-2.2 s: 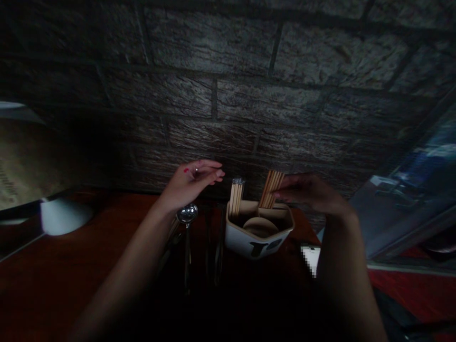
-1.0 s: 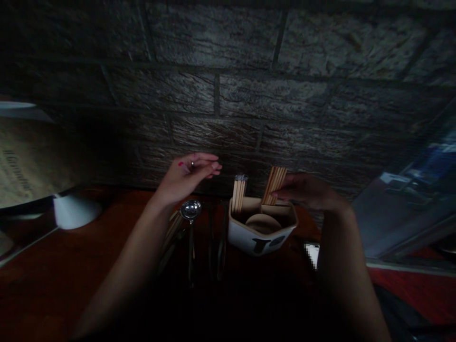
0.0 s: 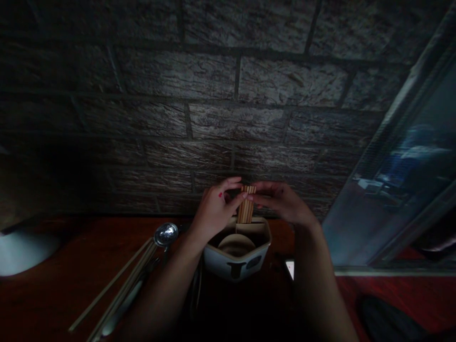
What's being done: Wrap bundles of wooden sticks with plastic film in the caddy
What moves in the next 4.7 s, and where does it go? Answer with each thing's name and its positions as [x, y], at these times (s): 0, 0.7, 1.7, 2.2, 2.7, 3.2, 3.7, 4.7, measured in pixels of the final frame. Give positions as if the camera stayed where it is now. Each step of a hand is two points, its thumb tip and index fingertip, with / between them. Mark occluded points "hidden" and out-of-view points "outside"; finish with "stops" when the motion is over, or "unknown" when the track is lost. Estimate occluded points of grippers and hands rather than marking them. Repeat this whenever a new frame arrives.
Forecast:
left hand: [247, 194]/[243, 179] [246, 195]/[246, 188] [247, 193]/[246, 184] [248, 194]/[246, 186] [248, 196]/[246, 186] [245, 189]/[239, 177] [174, 192]/[175, 181] [134, 263]/[132, 266]
right hand: [249, 199]/[245, 193] [248, 203]/[245, 198] [247, 203]/[244, 199] [247, 202]/[241, 202] [248, 205]/[242, 202] [251, 205]/[247, 199] [263, 175]/[263, 176] [169, 330]/[182, 333]

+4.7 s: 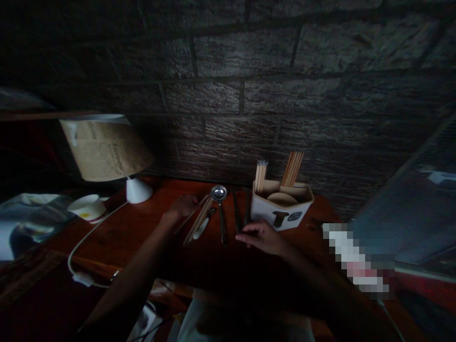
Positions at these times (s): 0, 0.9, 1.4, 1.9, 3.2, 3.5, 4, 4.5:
plastic-wrapped pair of pale chopsticks: [194, 215] [230, 223] [245, 240] [245, 240] [245, 242] [259, 224] [271, 188] [286, 153]
left hand: [202, 207]/[199, 209] [238, 214]/[238, 210] [209, 205]/[202, 211] [202, 208]/[198, 212] unknown
right hand: [237, 238]/[242, 246] [242, 232]/[238, 216] [245, 217]/[242, 229] [245, 217]/[243, 228] [241, 228]/[242, 236] [255, 207]/[254, 214] [264, 177]/[259, 182] [288, 151]/[287, 149]

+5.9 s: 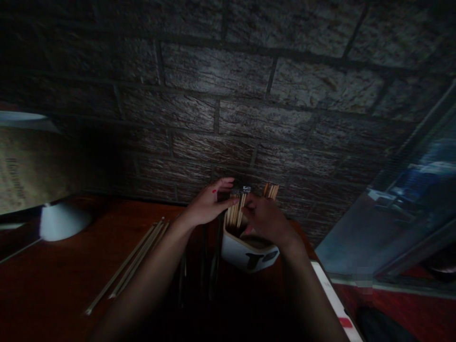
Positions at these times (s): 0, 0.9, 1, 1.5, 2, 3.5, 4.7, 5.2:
bundle of brown wooden chopsticks: [270, 193] [270, 193] [270, 193] [268, 201] [289, 191] [192, 235] hidden [98, 272]
bundle of plastic-wrapped pale chopsticks: [232, 210] [233, 209] [233, 210] [233, 210] [236, 209] [223, 223] stops
left hand: [237, 200]/[236, 181] [239, 205]/[237, 186] [239, 203]/[237, 184] [239, 199]/[235, 180] [241, 206]/[234, 181] [177, 269]/[196, 244] unknown
right hand: [244, 209]/[240, 211] [280, 194]/[285, 187] [276, 201]/[277, 189] [260, 209]/[257, 211] [283, 191]/[285, 195] [180, 241]/[187, 247] [284, 237]/[280, 231] [270, 199]/[264, 196]

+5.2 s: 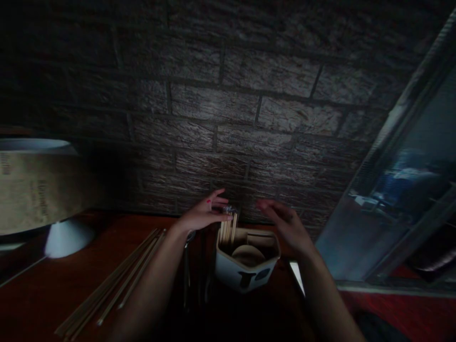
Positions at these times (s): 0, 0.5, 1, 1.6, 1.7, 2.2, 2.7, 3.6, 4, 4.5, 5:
left hand: [231, 218]/[225, 191] [230, 219]/[228, 195] [232, 219]/[233, 203] [233, 219]/[235, 211] [233, 220]/[235, 211] [231, 223]/[232, 214] [230, 222]/[221, 225] [231, 222]/[227, 225] [231, 222]/[230, 226] [230, 225]/[222, 227] [230, 223]/[225, 226]
right hand: [262, 206]/[257, 203] [238, 217]/[234, 211] [240, 220]/[236, 226] [234, 219]/[234, 226] [233, 219]/[234, 225] [232, 220]/[232, 222] [231, 223]/[232, 224] stops

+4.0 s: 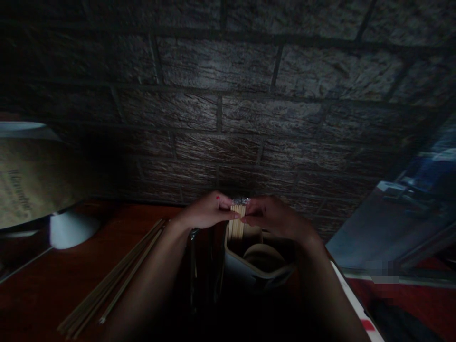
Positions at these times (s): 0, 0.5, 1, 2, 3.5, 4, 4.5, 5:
left hand: [241, 218]/[240, 223] [240, 222]/[230, 223] [240, 219]/[233, 223] [241, 221]/[240, 222] [241, 217]/[230, 223] [242, 215]/[235, 220] [240, 219]/[233, 224] [239, 218]/[230, 224]

